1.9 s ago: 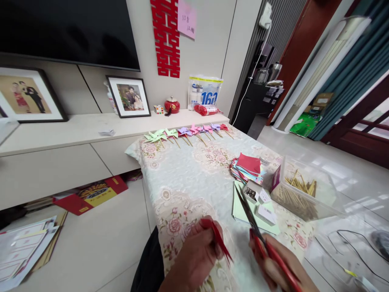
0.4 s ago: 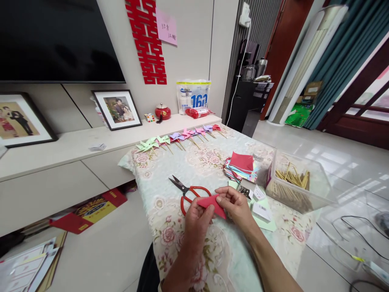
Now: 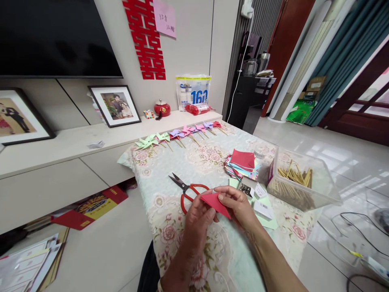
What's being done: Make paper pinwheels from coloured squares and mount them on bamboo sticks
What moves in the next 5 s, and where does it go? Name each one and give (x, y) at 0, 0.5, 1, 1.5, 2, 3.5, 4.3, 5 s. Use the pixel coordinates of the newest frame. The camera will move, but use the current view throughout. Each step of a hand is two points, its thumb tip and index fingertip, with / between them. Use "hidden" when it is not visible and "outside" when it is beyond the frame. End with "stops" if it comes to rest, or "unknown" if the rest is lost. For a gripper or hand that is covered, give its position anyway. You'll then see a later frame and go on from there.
red paper square with diagonal cuts: (216, 203) (215, 203) (213, 205) (212, 205) (210, 204) (213, 206) (215, 203) (220, 211)
left hand: (216, 207)/(212, 193) (215, 208)/(212, 194) (213, 209)/(210, 196) (213, 207)/(208, 198) (210, 203)/(203, 196) (203, 200)/(205, 197) (210, 204)/(209, 202) (215, 210)/(212, 197)
right hand: (218, 196)/(215, 192) (218, 196)/(215, 193) (217, 196)/(213, 194) (220, 191)/(210, 194) (217, 203)/(212, 192) (216, 196)/(216, 207) (220, 193)/(217, 201) (220, 207)/(216, 192)

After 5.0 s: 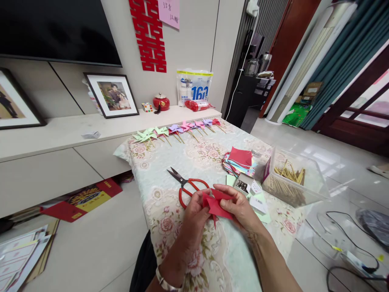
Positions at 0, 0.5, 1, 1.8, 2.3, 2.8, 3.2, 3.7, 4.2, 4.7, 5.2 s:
red paper square with diagonal cuts: (218, 204) (221, 237) (216, 243) (217, 244) (217, 243) (217, 241) stops
left hand: (214, 203)/(210, 192) (217, 233)/(213, 218) (201, 238)/(199, 216) (206, 263)/(219, 254) (213, 269)/(223, 263) (207, 255)/(213, 257) (204, 255)/(209, 262) (206, 252)/(210, 250) (207, 250)/(214, 251) (208, 253)/(214, 255) (207, 255)/(215, 253)
right hand: (219, 201)/(215, 187) (225, 225)/(222, 207) (228, 231)/(225, 213) (237, 260)/(221, 251) (236, 253)/(224, 239) (234, 254)/(223, 245) (224, 250)/(219, 249) (221, 246)/(227, 261) (226, 237)/(223, 238) (219, 230)/(230, 240) (220, 239)/(215, 213)

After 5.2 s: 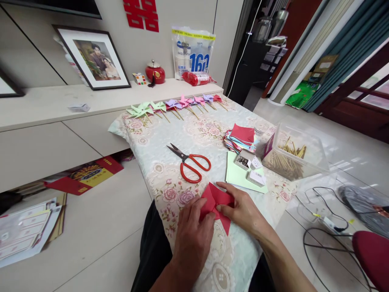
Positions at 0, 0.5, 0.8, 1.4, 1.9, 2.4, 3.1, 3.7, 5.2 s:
red paper square with diagonal cuts: (217, 205) (223, 212) (225, 202) (218, 163) (216, 158) (218, 157) (226, 162) (229, 168) (230, 165)
left hand: (208, 217)/(216, 216) (207, 200)/(212, 192) (232, 203)/(233, 193) (222, 161)/(219, 161) (218, 157)/(214, 156) (220, 157)/(217, 153) (225, 162)/(225, 157) (230, 165)/(228, 164) (220, 158)/(229, 162)
right hand: (220, 205)/(216, 184) (229, 209)/(218, 187) (230, 200)/(216, 179) (236, 176)/(231, 172) (228, 171)/(220, 170) (233, 170)/(230, 168) (246, 170)/(250, 156) (262, 165)/(247, 159) (242, 176)/(234, 173)

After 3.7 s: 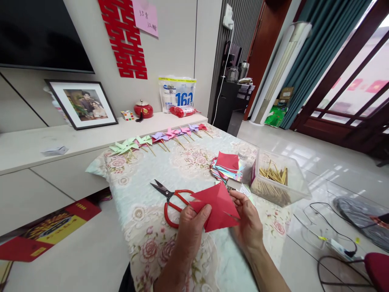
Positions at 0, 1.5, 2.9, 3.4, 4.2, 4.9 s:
red paper square with diagonal cuts: (215, 207) (215, 204) (205, 201) stops
left hand: (214, 204)/(214, 201) (202, 199)/(214, 199) (205, 202)/(201, 198) (204, 202)/(203, 197) (210, 205)/(207, 200) (208, 205)/(203, 198)
right hand: (247, 200)/(232, 193) (230, 214)/(220, 213) (223, 217)/(214, 219) (222, 222)/(213, 218) (218, 217)/(212, 219) (217, 218)/(206, 218)

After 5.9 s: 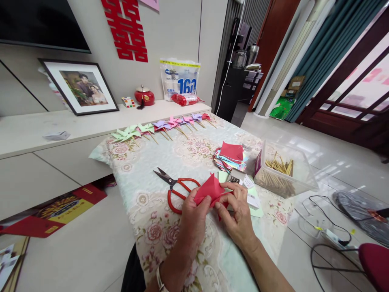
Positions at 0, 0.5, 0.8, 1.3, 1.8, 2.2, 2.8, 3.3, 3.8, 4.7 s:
red paper square with diagonal cuts: (211, 191) (211, 193) (212, 191) (212, 191) (210, 201) (217, 229) (222, 240) (224, 234) (222, 241) (214, 244)
left hand: (213, 194)/(210, 189) (216, 194)/(209, 187) (219, 195)/(210, 188) (218, 195)/(209, 189) (214, 201)/(206, 193) (217, 228)/(211, 213) (219, 238)/(216, 205) (228, 245)/(227, 229) (225, 243)/(224, 230) (216, 241)/(214, 232)
right hand: (220, 201)/(218, 206) (219, 201)/(219, 208) (220, 201)/(220, 209) (220, 201)/(220, 209) (230, 200)/(234, 179) (226, 218)/(219, 192) (222, 239)/(223, 194) (225, 238)/(230, 197) (222, 240)/(227, 200) (249, 261)/(239, 255)

